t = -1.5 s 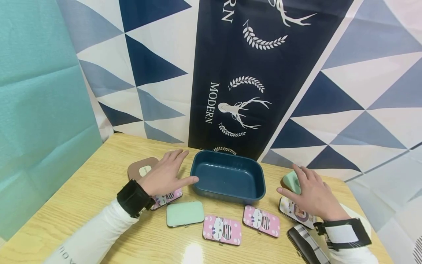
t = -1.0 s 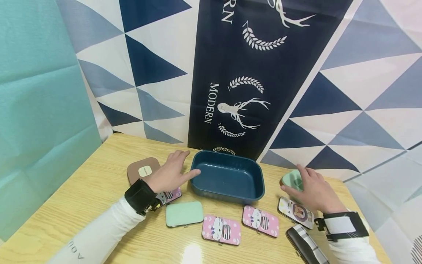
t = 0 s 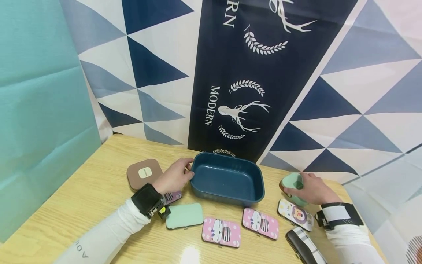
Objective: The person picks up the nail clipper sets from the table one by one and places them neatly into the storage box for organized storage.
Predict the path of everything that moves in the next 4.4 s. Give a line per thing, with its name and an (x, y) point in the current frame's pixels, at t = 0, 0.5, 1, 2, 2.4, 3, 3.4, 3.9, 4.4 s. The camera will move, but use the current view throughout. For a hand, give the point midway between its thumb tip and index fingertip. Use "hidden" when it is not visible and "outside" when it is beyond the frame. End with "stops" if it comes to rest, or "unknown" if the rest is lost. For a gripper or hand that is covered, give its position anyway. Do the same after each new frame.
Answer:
mint green square case: (295, 188) (295, 187) (295, 187) (294, 186) (292, 181) (284, 174) (276, 170) (266, 168) (254, 168)
right hand: (300, 182) (299, 184) (298, 183) (298, 181) (296, 178) (287, 170) (279, 167) (268, 165) (257, 166)

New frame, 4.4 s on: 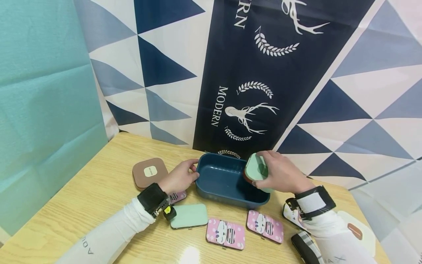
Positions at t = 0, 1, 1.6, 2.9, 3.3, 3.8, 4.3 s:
mint green square case: (260, 170) (246, 180) (244, 181) stops
right hand: (262, 169) (247, 179) (245, 182) (244, 184) (245, 185) (246, 183) (253, 177)

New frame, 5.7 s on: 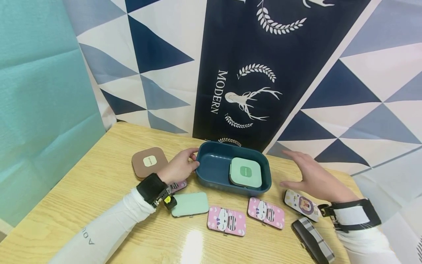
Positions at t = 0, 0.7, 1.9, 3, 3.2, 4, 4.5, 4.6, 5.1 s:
right hand: (288, 168) (313, 177) (343, 203) (349, 212) (349, 212) (350, 210) (349, 211) (349, 211) (349, 207)

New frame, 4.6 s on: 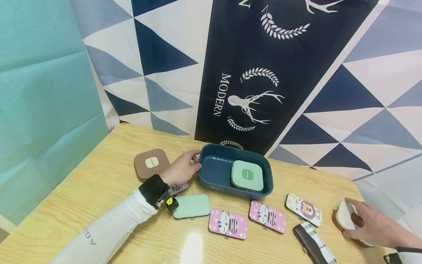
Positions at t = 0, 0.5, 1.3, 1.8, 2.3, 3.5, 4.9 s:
cream and brown square case: (355, 222) (355, 218) (351, 206) (343, 194) (330, 181) (285, 162) (232, 156)
right hand: (351, 216) (351, 212) (348, 198) (339, 191) (327, 183) (283, 159) (234, 151)

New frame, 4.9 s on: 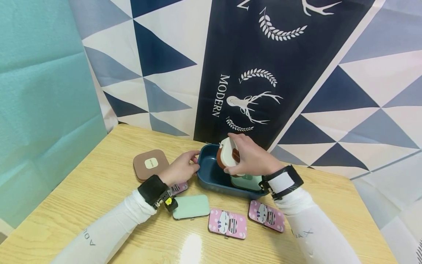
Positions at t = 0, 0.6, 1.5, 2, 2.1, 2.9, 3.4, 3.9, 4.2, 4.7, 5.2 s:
cream and brown square case: (231, 155) (219, 159) (214, 164) (213, 167) (213, 167) stops
right hand: (233, 152) (221, 155) (215, 161) (214, 166) (214, 167) (214, 171) (215, 170) (215, 169) (215, 167) (221, 162) (229, 158)

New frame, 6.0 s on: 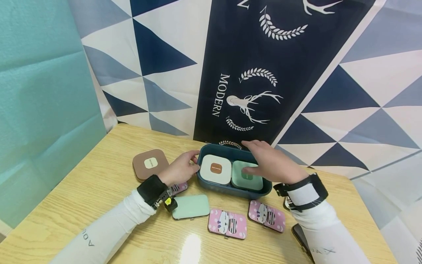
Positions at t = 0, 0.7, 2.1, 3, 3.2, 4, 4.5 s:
right hand: (250, 156) (273, 159) (299, 195) (299, 204) stops

